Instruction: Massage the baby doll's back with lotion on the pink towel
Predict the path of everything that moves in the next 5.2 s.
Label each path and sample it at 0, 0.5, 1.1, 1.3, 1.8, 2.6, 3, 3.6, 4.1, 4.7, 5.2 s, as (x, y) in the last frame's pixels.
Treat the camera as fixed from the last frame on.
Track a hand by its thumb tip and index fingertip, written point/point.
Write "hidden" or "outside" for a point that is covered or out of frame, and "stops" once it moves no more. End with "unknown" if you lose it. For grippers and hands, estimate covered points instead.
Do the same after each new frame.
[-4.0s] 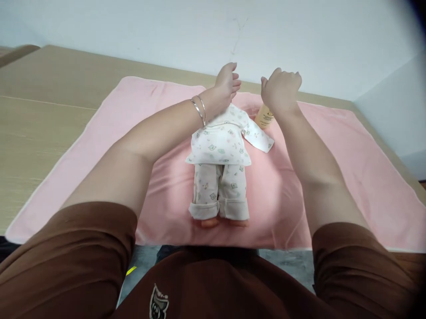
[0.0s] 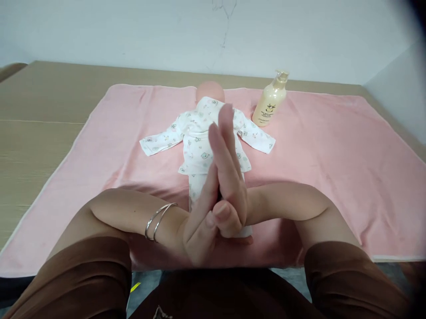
baby doll in white patterned pajamas: (206, 152) (206, 152) (217, 159) (217, 161) (220, 165) (219, 164) (221, 163) (218, 164) stops

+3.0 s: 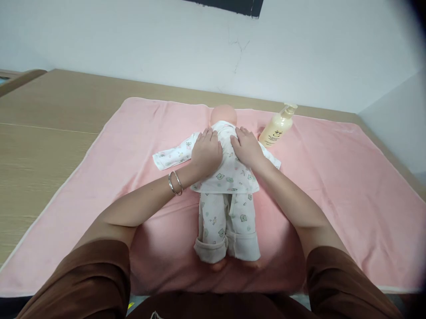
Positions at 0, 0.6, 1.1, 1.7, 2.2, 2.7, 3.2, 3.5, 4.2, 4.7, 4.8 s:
left hand: (217, 140)/(217, 131) (218, 136)/(220, 132) (218, 139)/(220, 135) (218, 138)/(216, 130) (221, 140)/(221, 134) (220, 139)/(219, 138) (220, 141)/(218, 136) (222, 144)/(218, 134) (222, 142)/(219, 134) (218, 140)/(217, 137) (223, 147)/(221, 135)
right hand: (231, 137)/(235, 128) (227, 146)/(224, 134) (228, 147)/(227, 138) (225, 139)/(229, 128) (231, 141)/(231, 146) (228, 145)/(226, 142) (229, 144)/(228, 140) (229, 141)/(229, 135) (228, 140)/(229, 129) (225, 147)/(224, 135) (228, 142)/(229, 131)

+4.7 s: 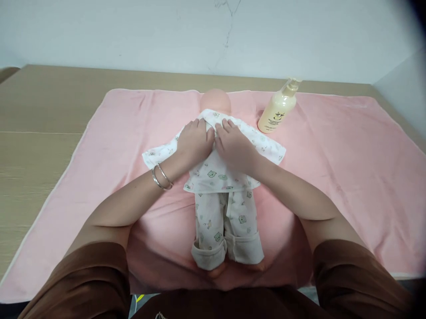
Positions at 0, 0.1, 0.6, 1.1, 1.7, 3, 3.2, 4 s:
left hand: (210, 130)/(210, 127) (215, 137)/(213, 124) (218, 140)/(217, 124) (213, 129)/(213, 119) (202, 130)/(200, 111) unknown
right hand: (218, 138)/(217, 123) (221, 131)/(222, 118) (224, 124)/(221, 118) (222, 126)/(219, 113) (211, 139)/(205, 125) (280, 75)/(273, 49) (310, 49)/(305, 26) (275, 88)/(286, 74)

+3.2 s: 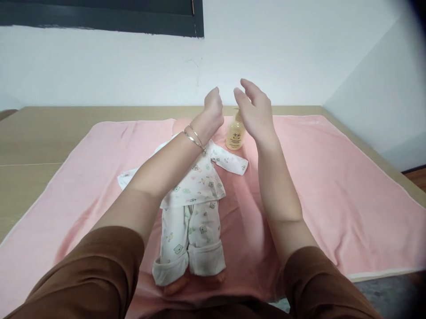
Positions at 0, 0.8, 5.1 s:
left hand: (213, 86)/(223, 90) (185, 111)/(205, 113) (143, 123)/(152, 118)
right hand: (235, 93)/(234, 78) (228, 117)/(237, 106) unknown

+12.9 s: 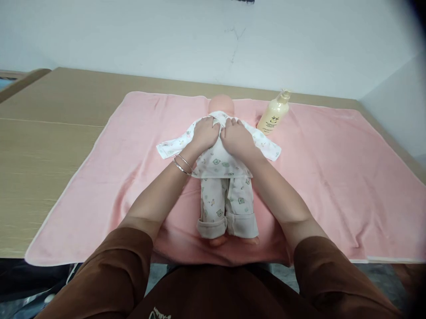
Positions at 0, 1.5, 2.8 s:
left hand: (216, 124)/(218, 124) (198, 97)/(202, 91) (258, 80)/(262, 84)
right hand: (223, 129)/(226, 123) (216, 131)/(213, 120) (275, 96)/(273, 81)

